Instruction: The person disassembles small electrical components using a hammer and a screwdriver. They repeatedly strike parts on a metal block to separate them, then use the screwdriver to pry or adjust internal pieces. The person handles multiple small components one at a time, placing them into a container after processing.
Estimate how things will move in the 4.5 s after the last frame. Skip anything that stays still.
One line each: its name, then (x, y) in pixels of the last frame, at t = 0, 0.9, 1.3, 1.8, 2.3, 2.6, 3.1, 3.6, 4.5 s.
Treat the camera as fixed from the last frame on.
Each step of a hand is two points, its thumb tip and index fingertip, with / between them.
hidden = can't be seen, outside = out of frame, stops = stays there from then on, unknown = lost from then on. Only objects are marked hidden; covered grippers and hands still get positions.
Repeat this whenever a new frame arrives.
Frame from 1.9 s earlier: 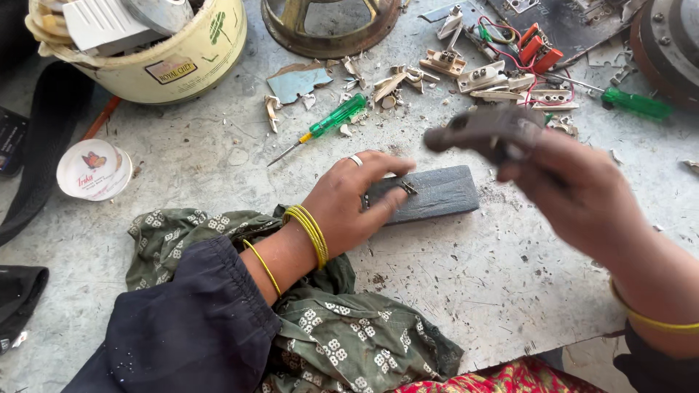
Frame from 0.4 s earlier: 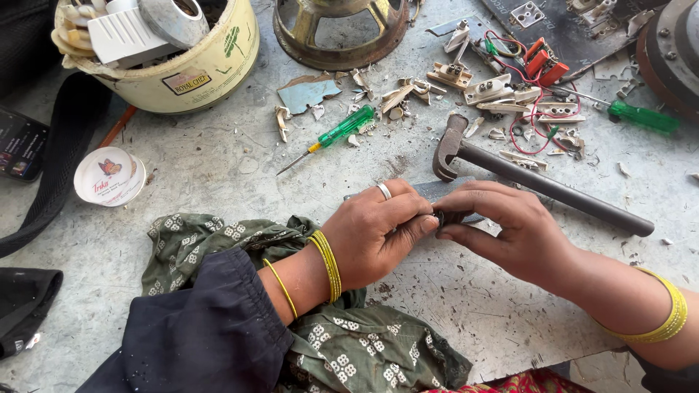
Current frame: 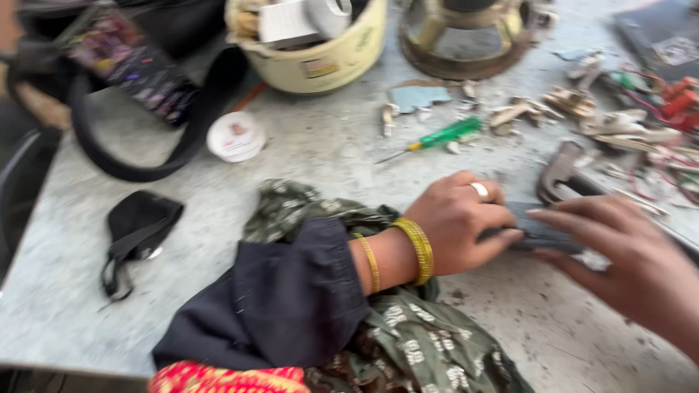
claw hammer: (612, 199) outside outside (696, 221) (676, 215) (674, 214) (672, 214) (669, 214) outside
green screwdriver with yellow collar: (435, 139) (435, 139) (465, 118) (558, 155) (533, 180) (532, 182) (527, 182) (525, 182) (518, 192)
left hand: (513, 239)/(504, 228) (463, 105)/(459, 102) (475, 129)/(476, 113) (550, 151)/(568, 108) (529, 181)/(531, 138) (529, 184)/(527, 143) (526, 189)/(512, 146) (526, 192)/(510, 149) (535, 209)/(542, 179)
right hand: (546, 252)/(544, 212) (606, 214)/(614, 183) (610, 212)/(617, 180) (602, 213)/(609, 177) (603, 212)/(610, 175) (604, 211)/(610, 176) (604, 210)/(611, 175) (604, 210)/(608, 174) (675, 173)/outside

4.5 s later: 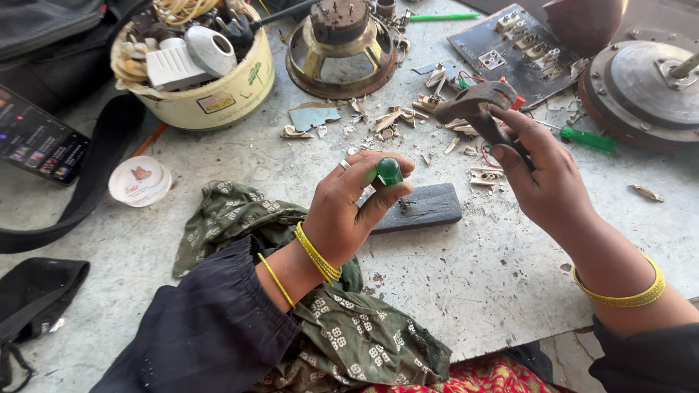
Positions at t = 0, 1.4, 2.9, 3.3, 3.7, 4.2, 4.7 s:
claw hammer: (494, 129) (608, 169) (514, 164) stops
green screwdriver with yellow collar: (392, 181) (401, 191) (272, 155) (272, 155) (272, 155) (276, 153) (322, 134)
left hand: (408, 192)/(407, 168) (417, 207)/(412, 184) (368, 159)/(374, 148) (399, 205)/(403, 190) (393, 211)/(407, 199) (282, 161)/(305, 152) (344, 140)/(334, 118)
right hand: (494, 152)/(497, 112) (536, 217)/(521, 176) (416, 314)/(384, 301) (429, 228)/(424, 207) (426, 215)/(421, 203) (410, 217)/(415, 200) (420, 213)/(418, 198)

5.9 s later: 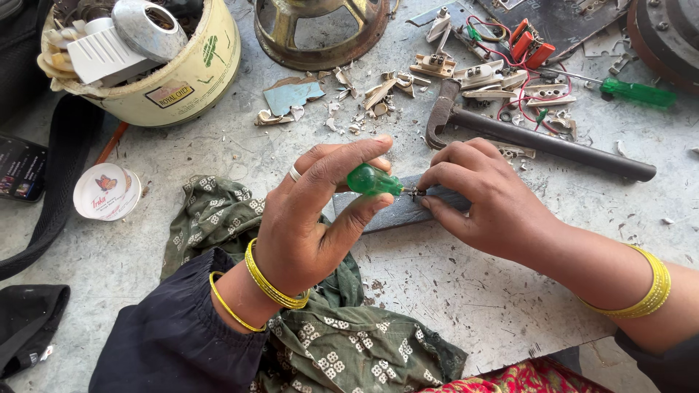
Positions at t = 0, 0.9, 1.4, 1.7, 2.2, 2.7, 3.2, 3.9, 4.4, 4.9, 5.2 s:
claw hammer: (535, 141) (535, 141) (535, 141) (535, 141) (535, 141) (535, 141) (575, 124) outside (619, 57) (497, 130) (495, 133)
green screwdriver with yellow collar: (384, 184) (428, 195) (448, 202) (446, 164) (447, 168) (470, 176) (464, 178) (445, 181) (438, 183) (316, 116) (285, 139)
small metal electrical component: (415, 192) hidden hidden hidden hidden hidden hidden hidden hidden (427, 200) (427, 200)
left hand: (387, 198)/(382, 140) (436, 221)/(440, 163) (452, 230)/(463, 181) (452, 188)/(456, 134) (451, 190)/(460, 139) (481, 199)/(486, 151) (473, 197)/(471, 154) (460, 201)/(460, 158) (455, 201)/(450, 152) (322, 122)/(320, 106) (365, 142)/(356, 111)
right hand: (429, 207)/(425, 187) (431, 215)/(427, 180) (432, 217)/(436, 186) (433, 203)/(430, 184) (435, 204)/(433, 190) (470, 160)/(464, 126) (511, 120)/(515, 95) outside (599, 116)/(642, 9) (471, 140)/(447, 110) (445, 212)/(457, 190)

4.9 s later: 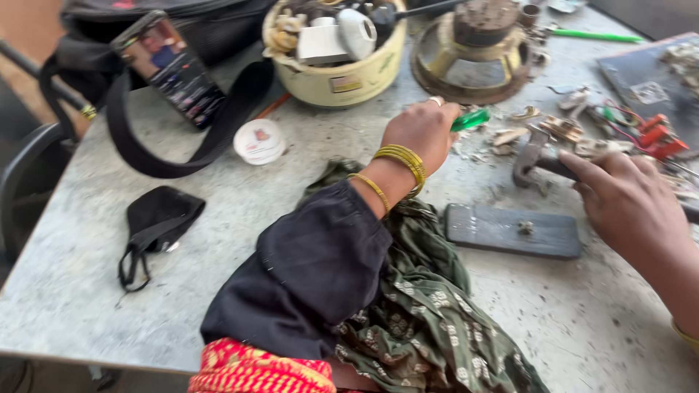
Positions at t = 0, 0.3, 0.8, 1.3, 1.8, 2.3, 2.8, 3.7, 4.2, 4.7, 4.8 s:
green screwdriver with yellow collar: (453, 126) (410, 138) stops
small metal electrical component: (525, 227) (525, 227) (529, 221) (535, 223) (531, 218) (531, 217) (528, 216) (529, 227) (534, 221) (540, 218) (540, 219)
left hand: (452, 133)/(454, 120) (482, 160)/(482, 133) (519, 234)/(533, 205) (523, 229)/(536, 200) (523, 227)/(540, 202) (521, 228)/(537, 204) (517, 226)/(535, 202) (519, 234)/(536, 219) (524, 231)/(539, 211) (527, 226)/(537, 209) (527, 226)/(537, 210)
right hand: (584, 182)/(568, 153) (535, 241)/(549, 226) (542, 235)/(544, 220) (547, 236)/(551, 208) (541, 229)/(544, 219) (549, 231)/(553, 214) (544, 238)/(567, 209) (544, 236)/(558, 221) (540, 236)/(557, 218) (547, 227)/(553, 213) (549, 227)/(547, 206)

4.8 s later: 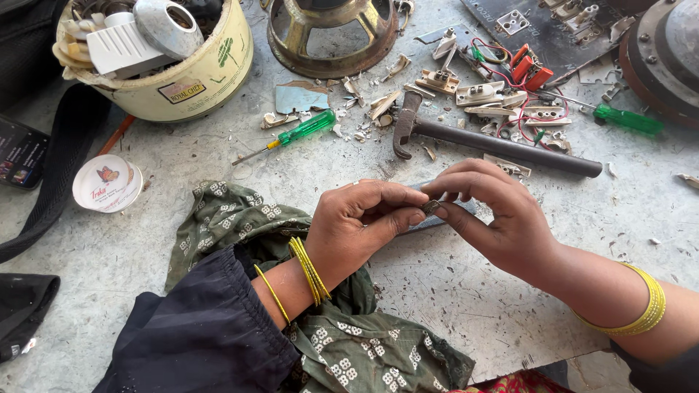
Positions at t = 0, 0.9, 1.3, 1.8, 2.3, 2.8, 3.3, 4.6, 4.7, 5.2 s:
green screwdriver with long silver shaft: (605, 112) (605, 112) (605, 112) (605, 112) (605, 112) (613, 101) (483, 211) (481, 203) (480, 203) (474, 206)
small metal electrical component: (430, 205) (425, 206) (425, 203) (425, 207) (413, 195) (399, 193) (377, 187) (377, 181) (378, 183) (380, 186)
left hand: (416, 221)/(422, 200) (410, 211)/(414, 200) (410, 210)/(411, 199) (410, 212)/(413, 202) (401, 206)/(408, 169) (389, 198)/(406, 186) (368, 177)/(380, 174) stops
right hand: (441, 212)/(433, 191) (429, 228)/(435, 197) (429, 224)/(434, 199) (433, 219)/(442, 204) (477, 167)/(483, 132) (633, 102)/(627, 96) (493, 219)/(465, 200) (489, 207)/(460, 199) (487, 209)/(457, 202) (479, 217)/(451, 198)

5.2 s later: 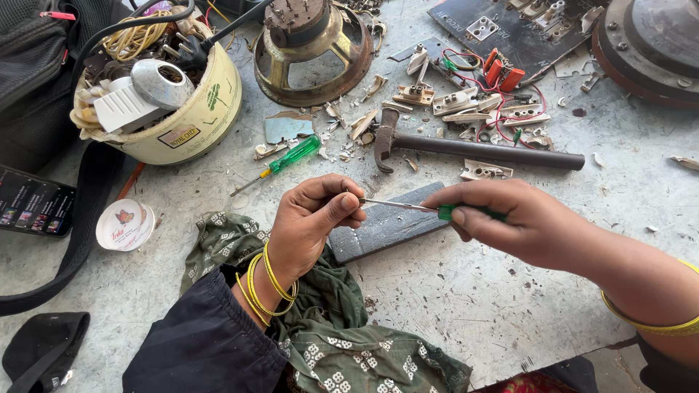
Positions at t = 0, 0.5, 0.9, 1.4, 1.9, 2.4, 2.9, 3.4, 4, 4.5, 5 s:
green screwdriver with long silver shaft: (446, 212) (449, 197) (436, 210) (430, 206) (436, 204) (434, 205) (437, 205) (428, 213) (433, 208) stops
left hand: (347, 199)/(358, 193) (343, 193)/(353, 189) (358, 197)/(366, 183) (361, 199)/(365, 185) (364, 202)/(367, 188) (367, 203)/(369, 188) (367, 202)/(370, 189) (363, 206)/(362, 190) stops
right hand: (454, 221)/(428, 205) (449, 211)/(419, 193) (448, 221)/(423, 195) (446, 212)/(426, 189) (447, 210)/(439, 189) (444, 211)/(438, 187) (450, 211)/(441, 187) (440, 219)/(430, 196) (441, 221)/(435, 195) (438, 226)/(431, 202) (440, 226)/(427, 201)

